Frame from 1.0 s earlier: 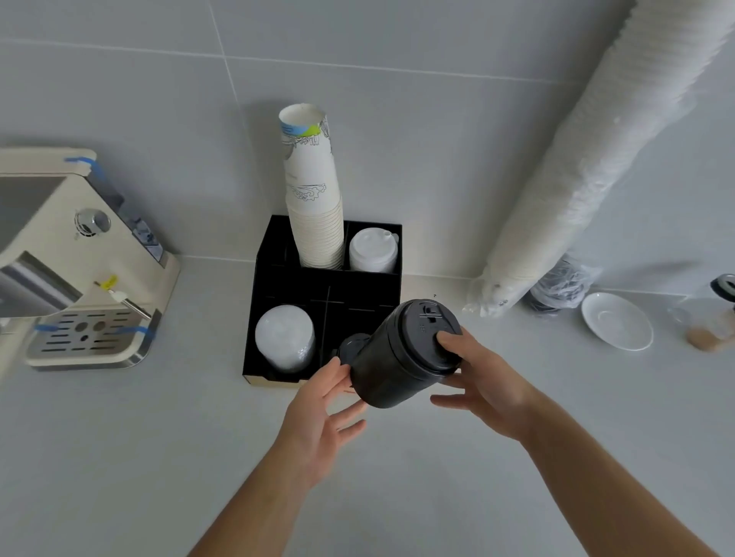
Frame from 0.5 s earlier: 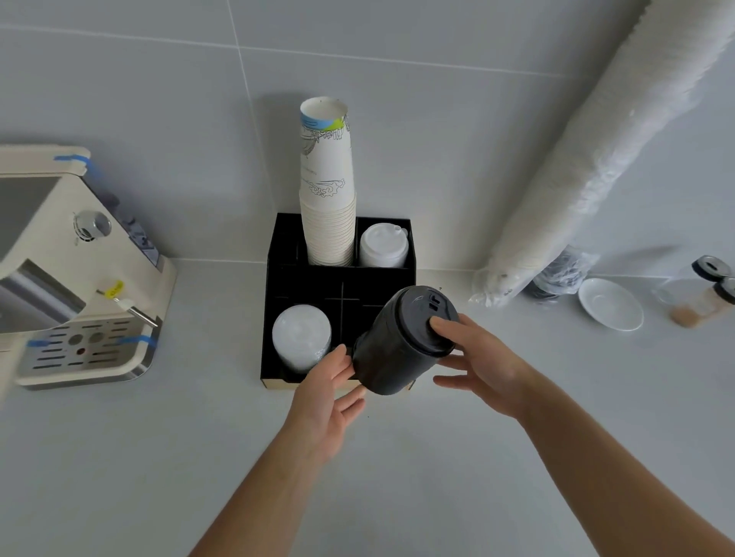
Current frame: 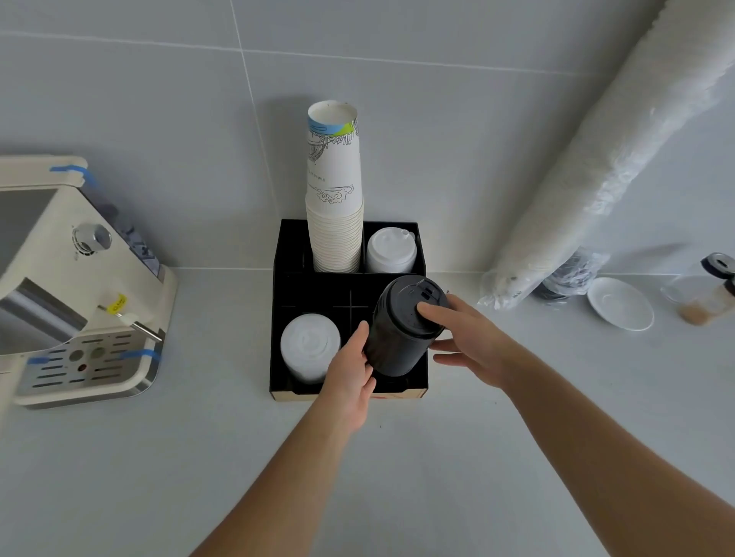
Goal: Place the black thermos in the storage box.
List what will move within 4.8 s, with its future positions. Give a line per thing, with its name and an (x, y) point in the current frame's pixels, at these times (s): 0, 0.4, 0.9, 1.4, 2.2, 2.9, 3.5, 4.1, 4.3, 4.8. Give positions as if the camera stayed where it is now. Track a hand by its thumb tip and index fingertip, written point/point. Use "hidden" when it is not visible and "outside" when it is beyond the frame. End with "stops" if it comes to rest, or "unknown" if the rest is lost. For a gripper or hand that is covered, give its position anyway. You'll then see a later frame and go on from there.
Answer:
left hand: (373, 323)/(373, 335) (367, 315)/(389, 322) (365, 314)/(382, 327) (382, 308)/(382, 311) (388, 315)/(378, 316) (390, 310)/(378, 315) (281, 353)/(272, 343) (292, 362)/(283, 343) (287, 363)/(284, 370) (295, 366)/(295, 372)
right hand: (419, 305)/(417, 300) (409, 311)/(409, 308) (400, 313)/(401, 310) (397, 310)/(406, 313) (423, 312)/(414, 304) (427, 310)/(411, 295) (358, 339)/(347, 328) (307, 353)/(313, 317) (299, 363)/(311, 334) (310, 360)/(323, 344)

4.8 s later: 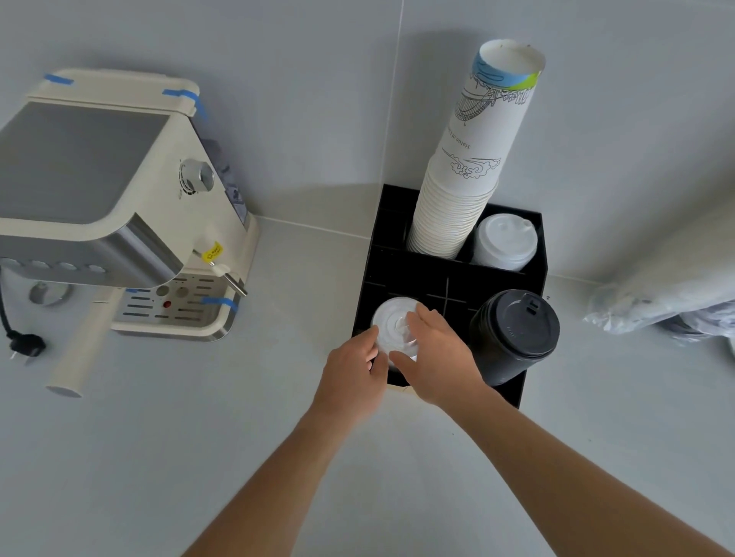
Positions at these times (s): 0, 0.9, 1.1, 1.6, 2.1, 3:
left hand: (378, 353)/(375, 358) (382, 338)/(371, 305) (391, 330)/(388, 299) (466, 265)/(466, 244) (491, 263)/(498, 252) (499, 254)/(507, 236)
right hand: (394, 350)/(409, 334) (453, 375)/(450, 334) (509, 360)/(502, 325) (554, 247)/(556, 222) (514, 259)/(523, 232) (538, 246)/(539, 220)

